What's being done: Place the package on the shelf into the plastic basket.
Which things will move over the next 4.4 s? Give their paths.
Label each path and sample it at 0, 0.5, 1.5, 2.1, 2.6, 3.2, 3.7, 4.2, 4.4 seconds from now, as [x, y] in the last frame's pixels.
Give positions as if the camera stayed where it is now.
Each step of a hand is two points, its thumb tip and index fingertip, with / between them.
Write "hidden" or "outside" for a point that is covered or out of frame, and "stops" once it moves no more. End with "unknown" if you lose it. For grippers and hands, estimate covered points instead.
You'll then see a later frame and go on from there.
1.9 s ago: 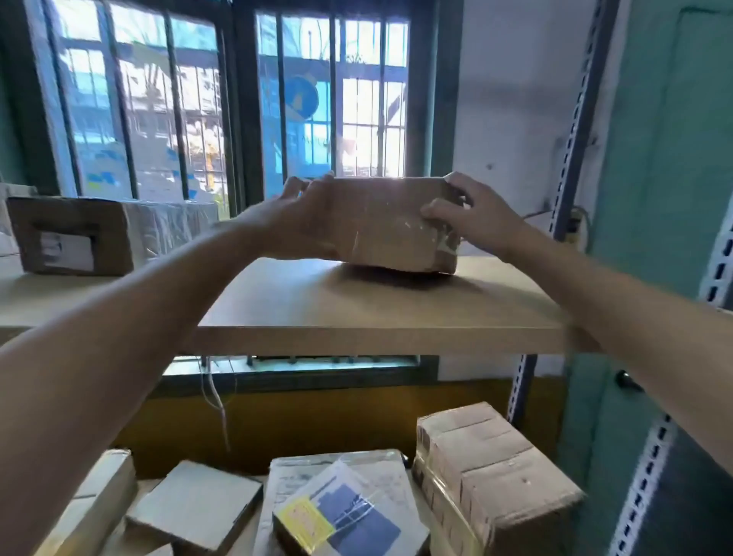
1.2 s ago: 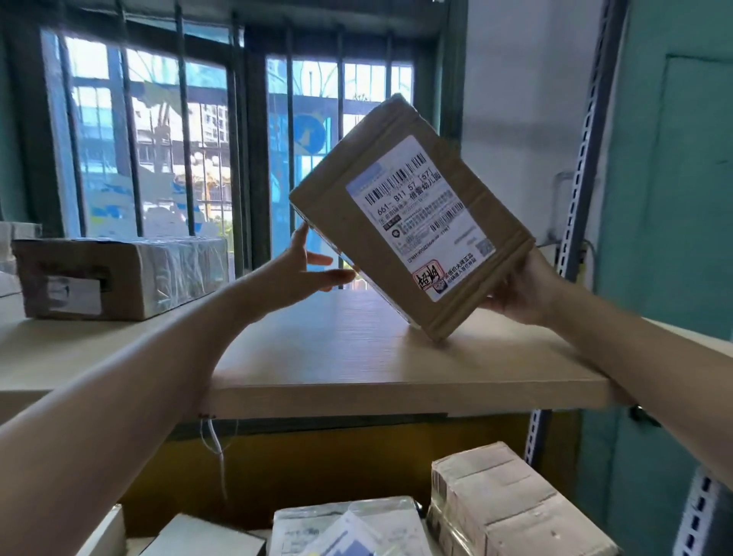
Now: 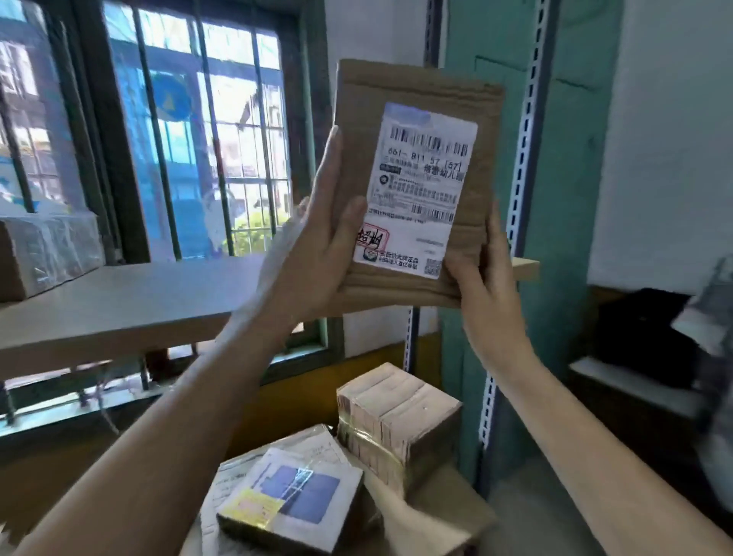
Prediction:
small taped cardboard box with white label: [415, 183] [607, 550] outside outside outside outside hidden hidden hidden
left hand: [360, 192]/[333, 119] [582, 537]/[576, 471] outside outside outside outside unknown
right hand: [445, 244]/[477, 189] outside outside outside outside outside outside outside outside

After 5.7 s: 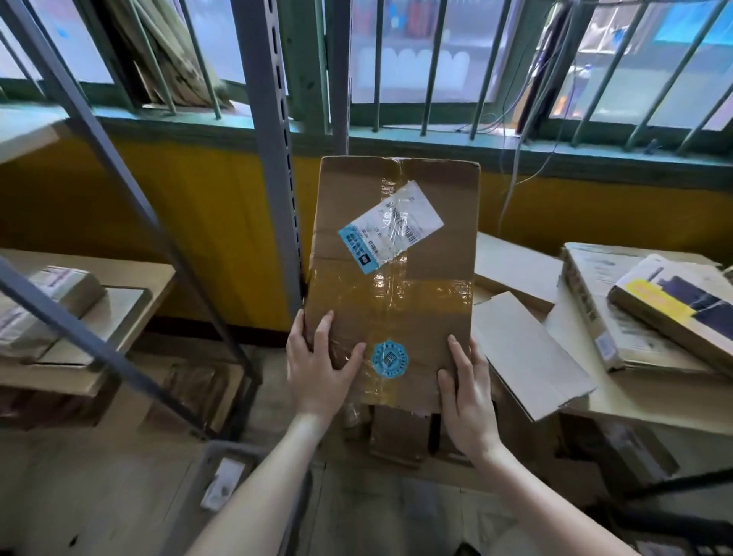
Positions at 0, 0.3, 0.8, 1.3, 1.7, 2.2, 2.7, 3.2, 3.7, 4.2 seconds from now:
large box with yellow tape and blue sticker: [392, 284] [391, 278] [390, 278] [385, 283] [372, 282] stops
flat brown box with label and red stickers: [529, 353] [529, 353] [529, 353] [529, 353] [580, 323] [730, 415] outside outside outside outside
left hand: [360, 343]/[328, 315] [359, 344]/[327, 315] [368, 346]/[358, 324] [414, 332]/[399, 318] [515, 301]/[479, 261] [717, 383]/[711, 340] outside outside outside outside
right hand: [441, 371]/[448, 336] [442, 370]/[448, 335] [442, 362]/[447, 329] [496, 402]/[498, 355] [649, 373]/[659, 329] outside outside outside outside outside

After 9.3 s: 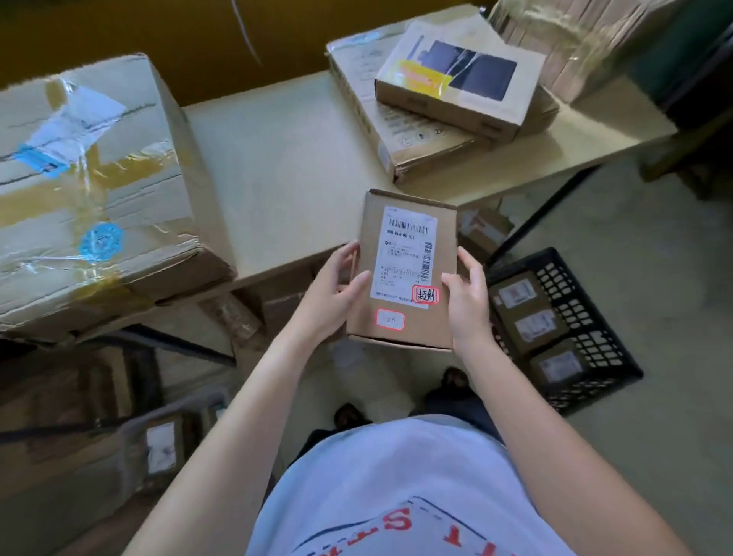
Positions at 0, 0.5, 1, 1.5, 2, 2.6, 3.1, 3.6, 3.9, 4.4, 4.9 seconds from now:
flat brown box with label and red stickers: [404, 271] [594, 318] [578, 362] [568, 362] stops
Wacom tablet box: [460, 78] [460, 78] [460, 78] [460, 78] [460, 78] [460, 78] [460, 78] [456, 79] [455, 32] [428, 97] [534, 188]
left hand: [368, 273]/[359, 239] [563, 315]/[562, 296] [566, 352]/[562, 344] [550, 366]/[557, 353] [576, 328]/[571, 329] outside [409, 176]/[401, 145] [424, 158]/[406, 121] [419, 90]/[355, 88] [414, 74]/[372, 64] [509, 154]/[489, 136]
right hand: [443, 275]/[452, 249] [617, 345]/[625, 332] [580, 375]/[584, 385] [552, 372]/[571, 371] [593, 371]/[593, 362] outside [461, 163]/[460, 111] [498, 140]/[484, 95] [539, 62]/[549, 3] [513, 114]/[502, 107] [593, 149]/[603, 115]

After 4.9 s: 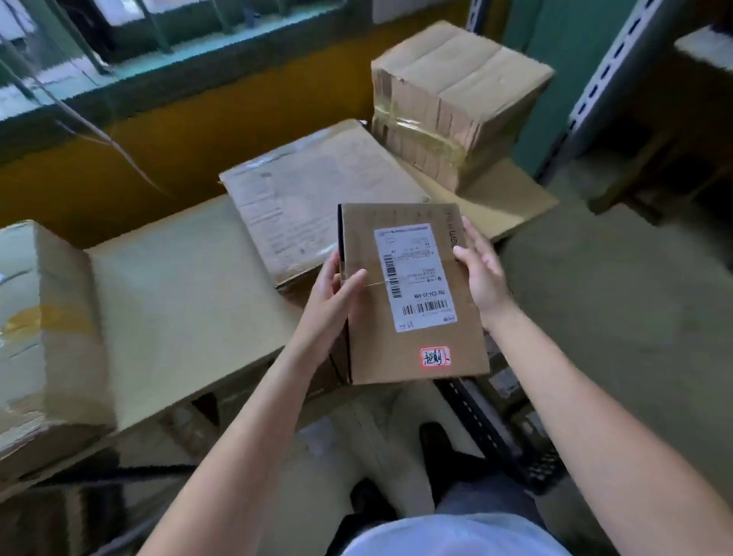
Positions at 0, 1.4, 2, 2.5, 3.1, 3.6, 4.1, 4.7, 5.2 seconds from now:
Wacom tablet box: [413, 292] [509, 362] stops
square ACK bathroom scale box: [321, 201] [321, 201] [321, 201] [321, 201] [321, 201] [334, 200] [274, 195] [249, 162] [279, 188]
left hand: [367, 274]/[356, 252] [487, 362]/[483, 343] [518, 353]/[525, 342] [602, 241]/[602, 237] [318, 274]/[297, 243] [312, 307]/[288, 282] [230, 235]/[187, 240] [288, 195]/[226, 163] [187, 231]/[114, 225]
right hand: [457, 252]/[458, 221] [516, 389]/[530, 386] [533, 383]/[537, 375] [614, 287]/[610, 280] [376, 168]/[379, 145] [403, 218]/[418, 194] [359, 232]/[367, 216] [343, 118]/[326, 114] [373, 154]/[346, 159]

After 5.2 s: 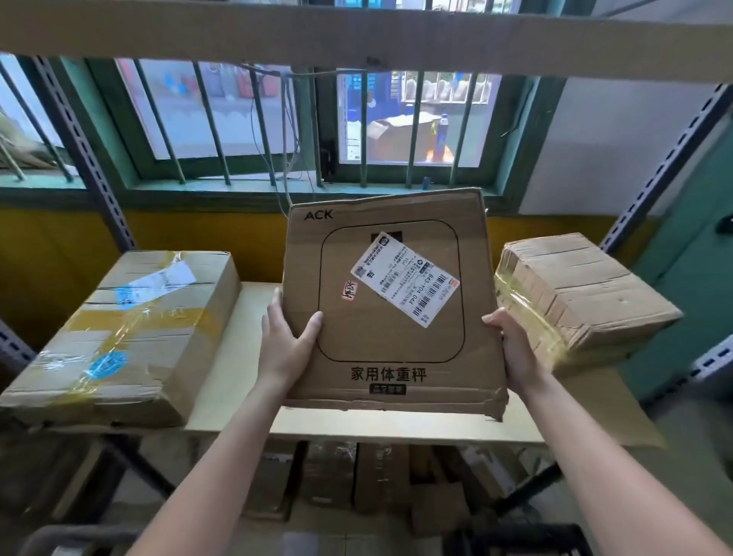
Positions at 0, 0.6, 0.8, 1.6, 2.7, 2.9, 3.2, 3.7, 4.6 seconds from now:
square ACK bathroom scale box: [389, 300] [407, 395] [453, 414] outside outside outside stops
left hand: [318, 311]/[278, 286] [286, 328]/[277, 330] [321, 376]/[312, 379] outside outside outside outside [570, 399]/[562, 369] [517, 313]/[492, 287]
right hand: [479, 319]/[454, 310] [517, 378]/[504, 381] [600, 428]/[603, 430] outside outside outside outside [621, 410]/[618, 384] [546, 334]/[574, 307]

